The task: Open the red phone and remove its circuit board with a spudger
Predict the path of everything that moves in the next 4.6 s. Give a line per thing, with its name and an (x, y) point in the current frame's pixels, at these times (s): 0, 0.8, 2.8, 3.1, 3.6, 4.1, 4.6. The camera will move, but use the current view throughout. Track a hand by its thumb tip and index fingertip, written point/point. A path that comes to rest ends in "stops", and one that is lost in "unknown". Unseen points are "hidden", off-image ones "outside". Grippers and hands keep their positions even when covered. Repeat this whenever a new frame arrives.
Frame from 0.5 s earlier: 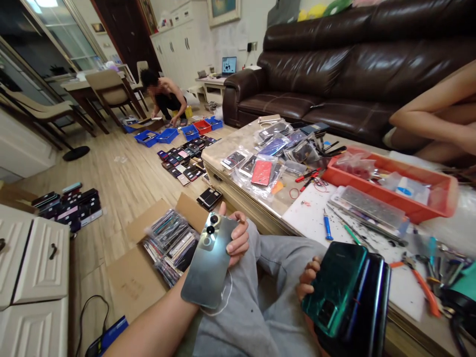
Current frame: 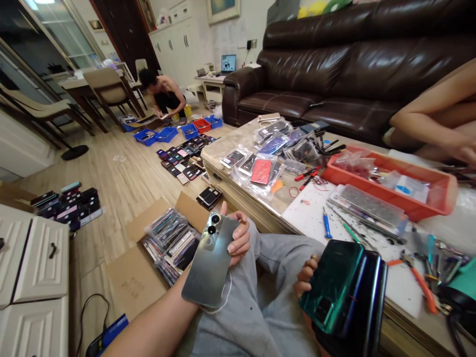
gray smartphone with label on screen: (210, 260) hidden (275, 269) (274, 269) (269, 268) (268, 272) (267, 275)
stack of green and dark phones: (347, 296) (347, 306) (306, 289) (303, 289) (298, 287) (293, 289) (290, 286)
right hand: (329, 266)/(319, 258) (342, 276)/(318, 263) (304, 264)/(292, 263) (304, 264)/(290, 261) (307, 267)/(286, 263) (295, 265)/(281, 261) (294, 261)/(277, 260)

